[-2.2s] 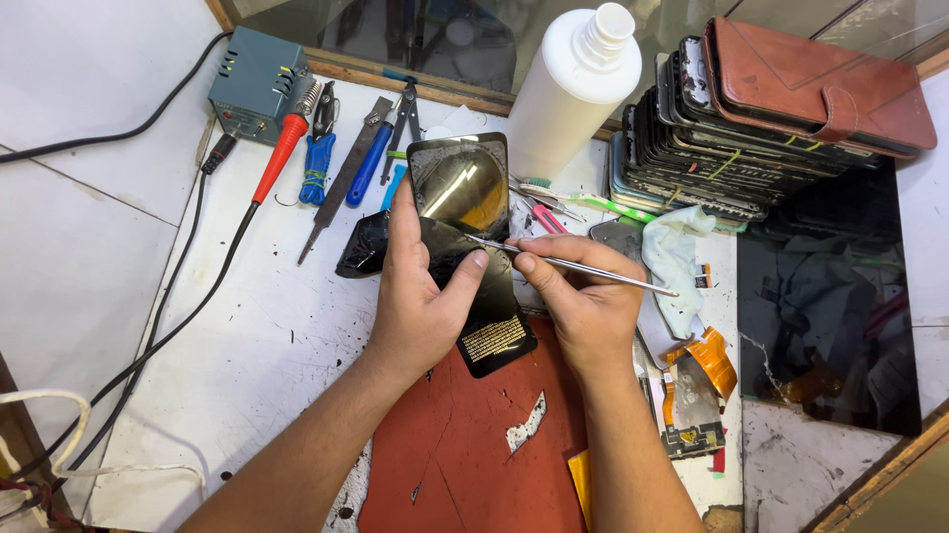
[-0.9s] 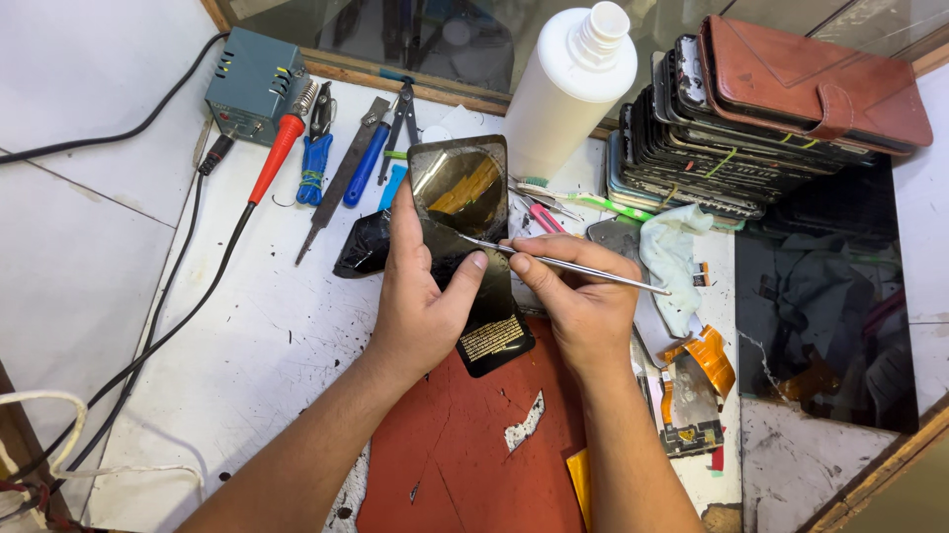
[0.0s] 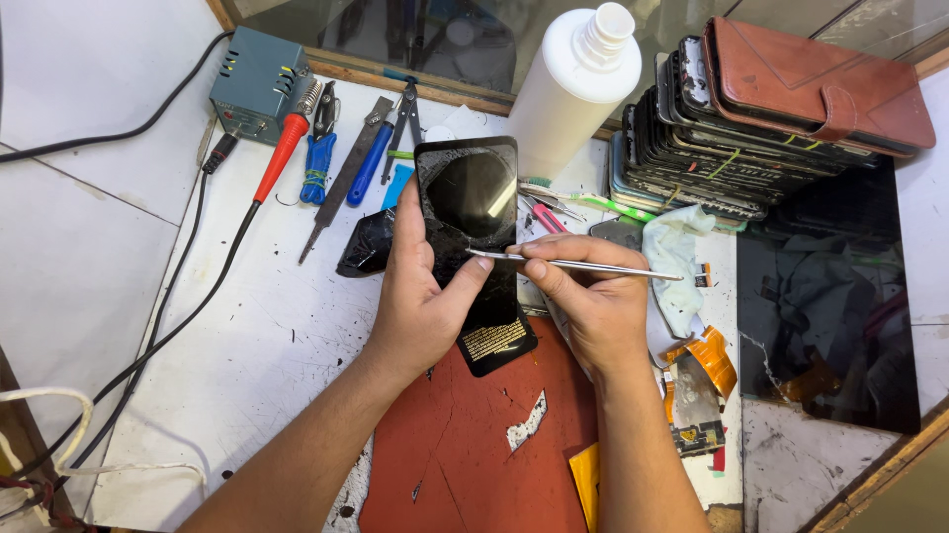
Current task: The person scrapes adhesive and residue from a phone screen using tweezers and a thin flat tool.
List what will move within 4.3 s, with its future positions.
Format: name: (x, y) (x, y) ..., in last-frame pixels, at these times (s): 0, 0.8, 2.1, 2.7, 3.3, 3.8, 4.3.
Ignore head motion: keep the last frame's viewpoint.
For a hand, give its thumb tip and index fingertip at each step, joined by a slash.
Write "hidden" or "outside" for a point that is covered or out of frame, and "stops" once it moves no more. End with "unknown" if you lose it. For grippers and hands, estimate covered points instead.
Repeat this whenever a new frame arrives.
black phone screen panel: (470, 232) (469, 232) (470, 227) (469, 230) (472, 230) (468, 229) (454, 221)
curved metal tweezers: (574, 265) (574, 263) (564, 265) (568, 261) (568, 265) (559, 264) (546, 258)
left hand: (482, 259)/(429, 163) (484, 258)/(428, 165) (482, 253)/(431, 160) (481, 253)/(430, 159) (485, 255)/(427, 165) (482, 256)/(422, 169) (469, 242)/(408, 156)
right hand: (530, 267)/(534, 252) (525, 262)/(527, 248) (516, 260)/(524, 241) (523, 259)/(523, 243) (521, 259)/(524, 242) (511, 258)/(521, 240) (527, 256)/(515, 238)

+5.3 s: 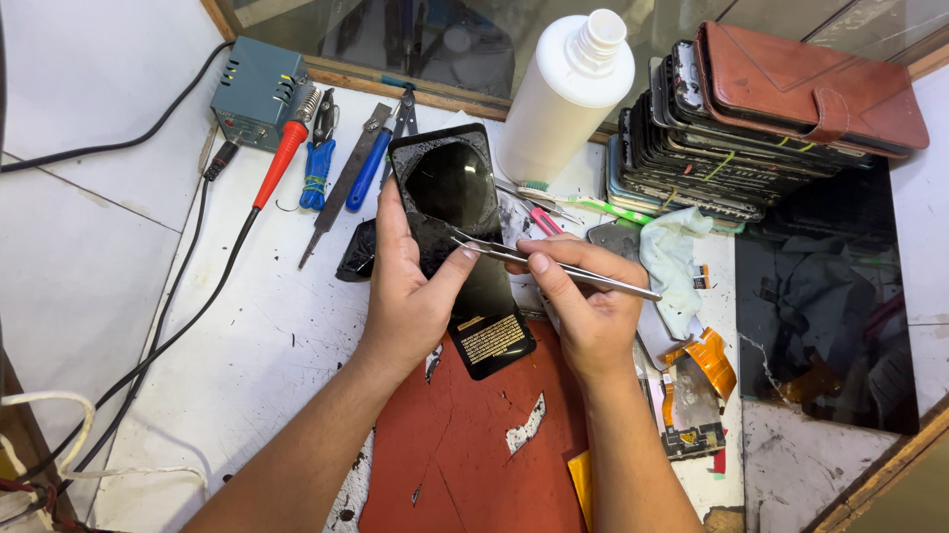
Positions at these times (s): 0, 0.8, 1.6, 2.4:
black phone screen panel: (455, 225) (463, 229) (470, 238) (471, 241)
left hand: (468, 249)/(401, 166) (479, 255)/(422, 168) (481, 266)/(441, 165) (482, 268)/(441, 164)

